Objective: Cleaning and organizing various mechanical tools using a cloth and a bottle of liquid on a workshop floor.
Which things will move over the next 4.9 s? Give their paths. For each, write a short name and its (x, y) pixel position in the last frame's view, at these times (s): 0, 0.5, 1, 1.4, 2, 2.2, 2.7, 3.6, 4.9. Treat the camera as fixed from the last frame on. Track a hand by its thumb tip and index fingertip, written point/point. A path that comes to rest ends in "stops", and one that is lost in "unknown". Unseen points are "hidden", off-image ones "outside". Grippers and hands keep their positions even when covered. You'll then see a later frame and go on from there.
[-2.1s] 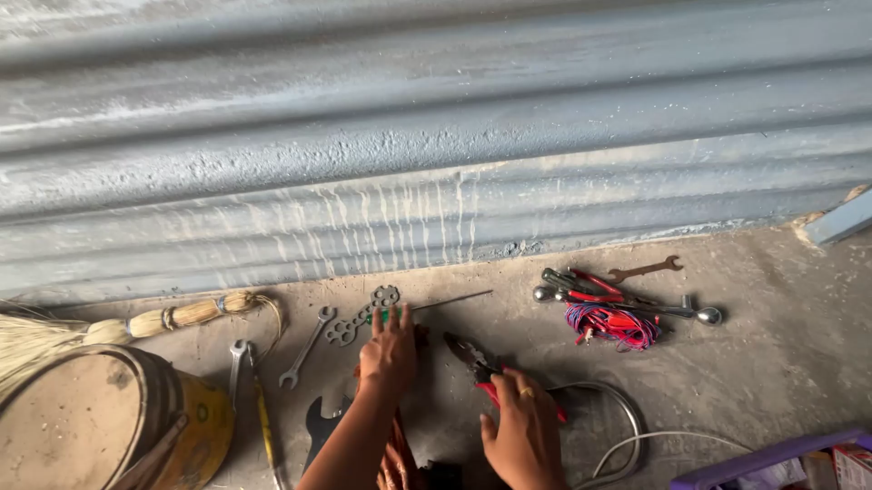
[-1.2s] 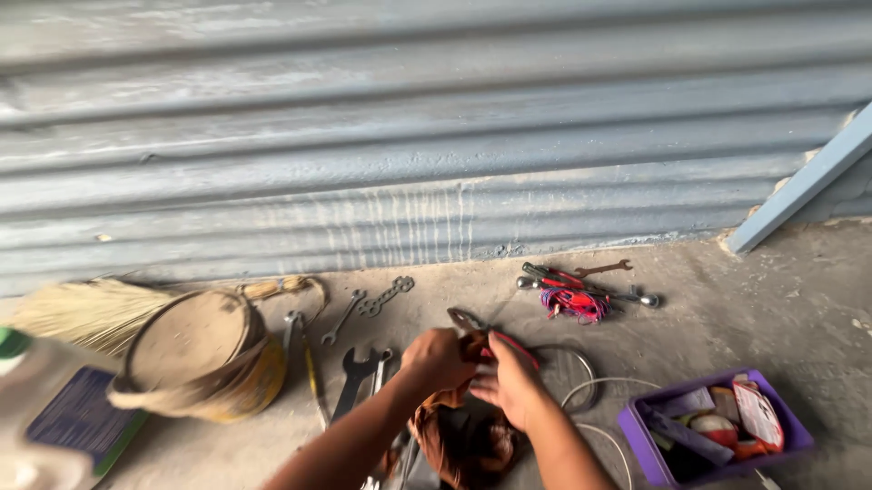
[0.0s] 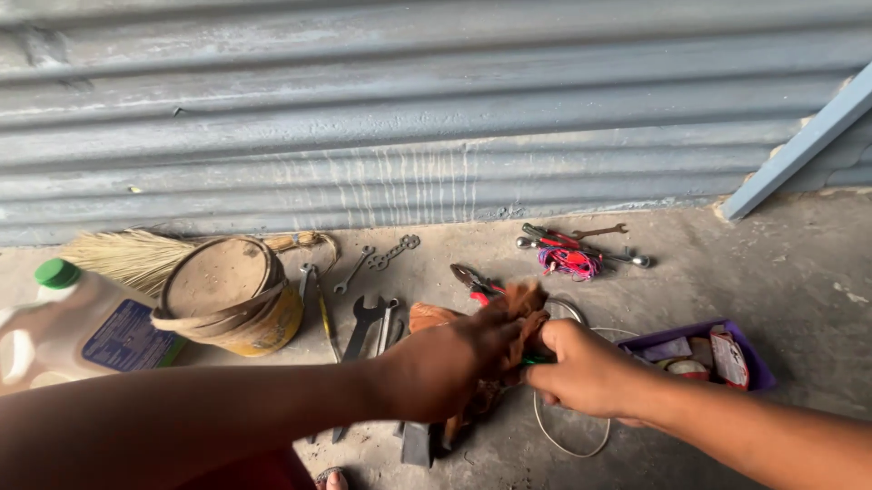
green-handled screwdriver: (529, 362) (526, 325) (529, 340) (559, 323) (504, 343) (492, 340) (510, 316) (504, 257) (459, 255)
brown cloth: (488, 354) (436, 344) (463, 373) (401, 329) (496, 381) (492, 384) (483, 386) (450, 371) (455, 355)
red-handled pliers: (477, 286) (477, 286) (477, 286) (477, 286) (477, 286) (477, 286) (477, 286) (477, 286) (464, 272)
left hand: (478, 370)/(518, 319) (427, 295)/(439, 282) (477, 333)/(488, 316) (396, 262)/(385, 275) (526, 339)/(520, 344) (510, 391)/(510, 358) (510, 371)/(508, 358) (464, 349)/(462, 337) (453, 350)/(451, 350)
right hand: (520, 378)/(518, 370) (526, 351)/(522, 330) (532, 357)/(545, 320) (559, 337)/(564, 325) (521, 340)/(509, 329) (525, 357)/(506, 341) (529, 311)/(520, 319) (499, 245)/(489, 240) (465, 297)/(480, 262)

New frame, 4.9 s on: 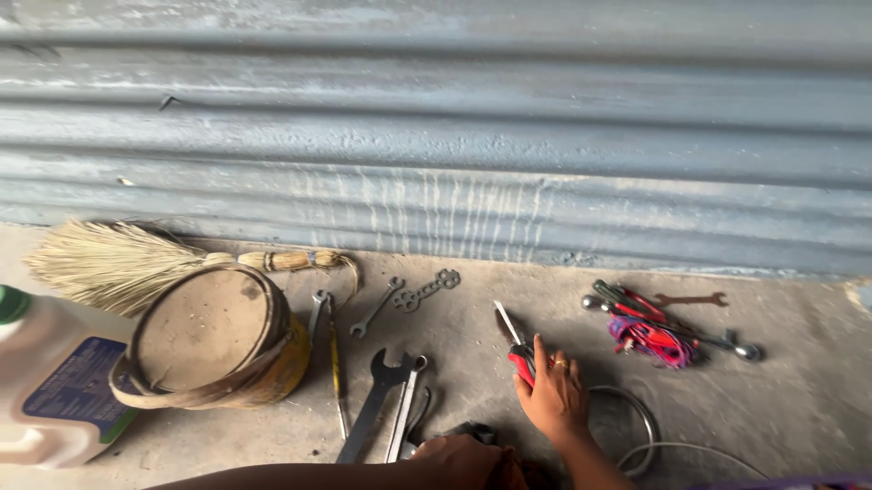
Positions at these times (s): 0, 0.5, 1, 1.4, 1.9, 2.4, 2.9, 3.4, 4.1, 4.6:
green-handled screwdriver: (526, 351) (543, 381) stops
brown cloth: (501, 471) (487, 423) (452, 408) (461, 405) (457, 408) (495, 420) outside outside outside outside
small silver open-ended wrench: (377, 306) (377, 306) (377, 306) (382, 304) (379, 313) (407, 327) outside outside outside outside
left hand: (503, 480)/(497, 468) (482, 441)/(469, 412) (432, 352)/(437, 327) (368, 320)/(367, 321) (366, 321)/(363, 327) (391, 336)/(392, 336) outside outside outside outside
right hand: (515, 378)/(540, 336) (487, 346)/(516, 320) (460, 348)/(445, 359) (483, 362)/(467, 358) (476, 366)/(465, 364) (511, 354)/(516, 341) outside outside outside outside

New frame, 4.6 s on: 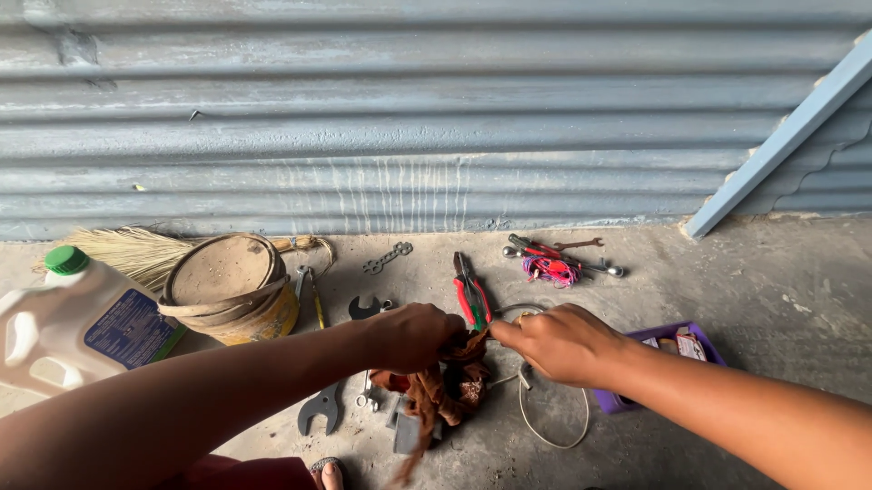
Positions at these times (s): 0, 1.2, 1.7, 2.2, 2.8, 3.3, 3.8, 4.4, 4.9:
brown cloth: (433, 388) (445, 359) (453, 357) (466, 367) (458, 361) (440, 362) (437, 346) (468, 374) (445, 365)
small silver open-ended wrench: (488, 331) (515, 316) (502, 323) (495, 305) (497, 301) (504, 310) (511, 311) (503, 307) (510, 320)
left hand: (445, 348)/(453, 340) (438, 325)/(463, 267) (464, 335)/(472, 282) (475, 350)/(489, 312) (469, 341)/(493, 289) (437, 317)/(455, 266) (436, 282)/(440, 263) (507, 347)/(521, 305) (461, 376)/(508, 297)
right hand: (518, 343)/(508, 338) (530, 344)/(521, 336) (514, 350)/(497, 333) (512, 350)/(501, 334) (516, 348)/(507, 335) (526, 352)/(516, 339) (533, 338)/(525, 318) (517, 358)/(511, 340) (521, 357)/(511, 341)

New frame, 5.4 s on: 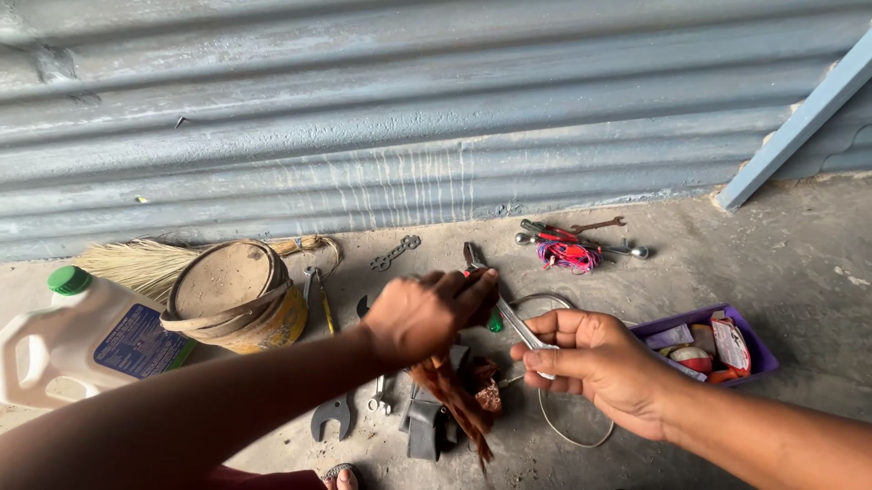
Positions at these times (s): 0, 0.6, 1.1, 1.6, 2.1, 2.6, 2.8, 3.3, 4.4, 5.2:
brown cloth: (450, 378) (479, 401) (462, 357) (457, 362) (458, 374) (437, 372) (432, 360) (450, 375) (477, 402) (488, 401)
small silver open-ended wrench: (515, 324) (503, 342) (517, 340) (526, 325) (518, 329) (513, 335) (533, 318) (508, 334) stops
left hand: (470, 359)/(499, 269) (505, 355)/(511, 351) (480, 293)/(481, 307) (455, 294)/(468, 280) (468, 343)/(477, 303) (454, 316)/(432, 317) (437, 291)/(424, 274) (471, 325)/(486, 272) (495, 384)/(529, 322) (497, 371)/(540, 330)
right hand: (531, 353)/(522, 340) (529, 363)/(511, 339) (529, 366)/(533, 381) (557, 341)/(548, 325) (556, 326)/(541, 330) (542, 359)/(533, 367) (553, 350)/(545, 348) (523, 364)/(518, 360) (533, 368)/(522, 360) (527, 363)/(518, 351)

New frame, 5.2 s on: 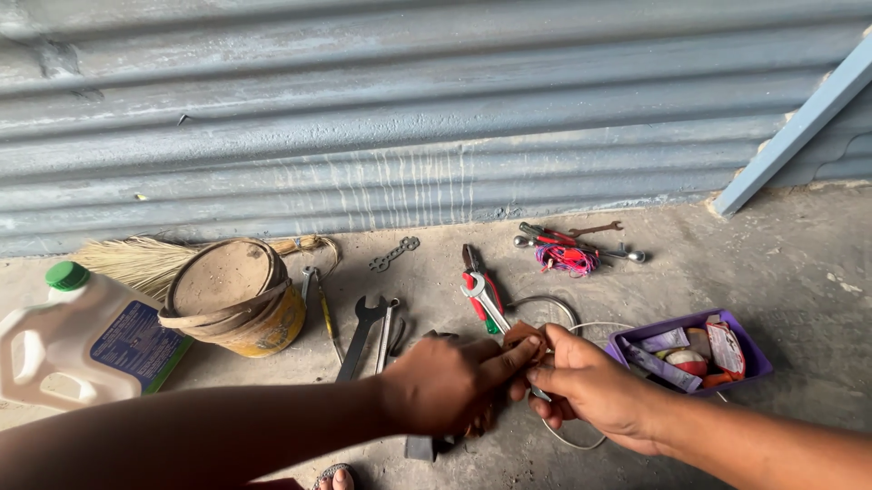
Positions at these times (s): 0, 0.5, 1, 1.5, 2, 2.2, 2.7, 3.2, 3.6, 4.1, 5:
brown cloth: (485, 402) (476, 410) (462, 394) (459, 392) (441, 365) (414, 348) (465, 384) (439, 410) (433, 401) (434, 386) (381, 420)
small silver open-ended wrench: (505, 329) (507, 326) (513, 333) (519, 331) (514, 330) (516, 326) (514, 358) (499, 380) (492, 367) (464, 347) (437, 328)
left hand: (494, 372)/(537, 333) (488, 386)/(532, 331) (490, 372)/(526, 318) (470, 363)/(530, 311) (418, 319)/(463, 270) (411, 285)/(416, 246) (481, 360)/(483, 319) (487, 363)/(473, 359) (470, 326)/(472, 349) (470, 308)/(467, 316) (367, 424)/(363, 411)
right hand: (524, 364)/(515, 353) (532, 371)/(510, 347) (533, 365)/(520, 353) (538, 364)/(525, 354) (537, 364)/(537, 357) (538, 362)/(539, 358) (535, 364)/(541, 372) (552, 392)/(548, 385) (543, 382)/(525, 363) (552, 344)/(550, 340) (448, 338)/(458, 353)

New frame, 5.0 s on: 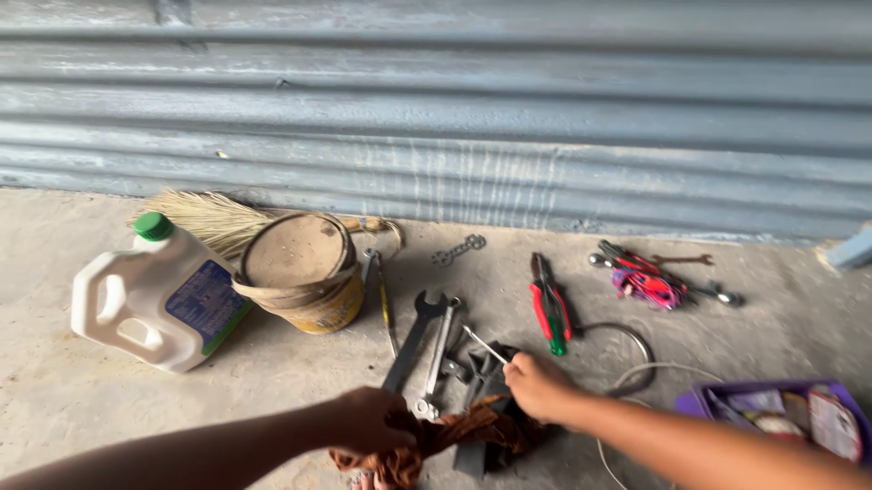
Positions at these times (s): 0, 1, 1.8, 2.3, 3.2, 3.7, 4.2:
brown cloth: (422, 441) (409, 424) (411, 407) (416, 405) (329, 415) (500, 435) (558, 478)
small silver open-ended wrench: (493, 351) (457, 346) stops
thin metal rod with yellow grip: (384, 305) (384, 305) (381, 300) (385, 297) (514, 400) (602, 441) (575, 400)
left hand: (409, 445)/(404, 427) (390, 380)/(381, 381) (397, 342)/(387, 347) (391, 339)/(385, 346) (366, 430)/(361, 407) (495, 396)/(513, 340) (580, 477)/(632, 424)
right hand: (503, 364)/(510, 380) (459, 417)/(464, 385) (465, 427)/(465, 395) (464, 422)/(467, 403) (559, 414)/(570, 391) (635, 459)/(604, 462) (623, 453)/(596, 436)

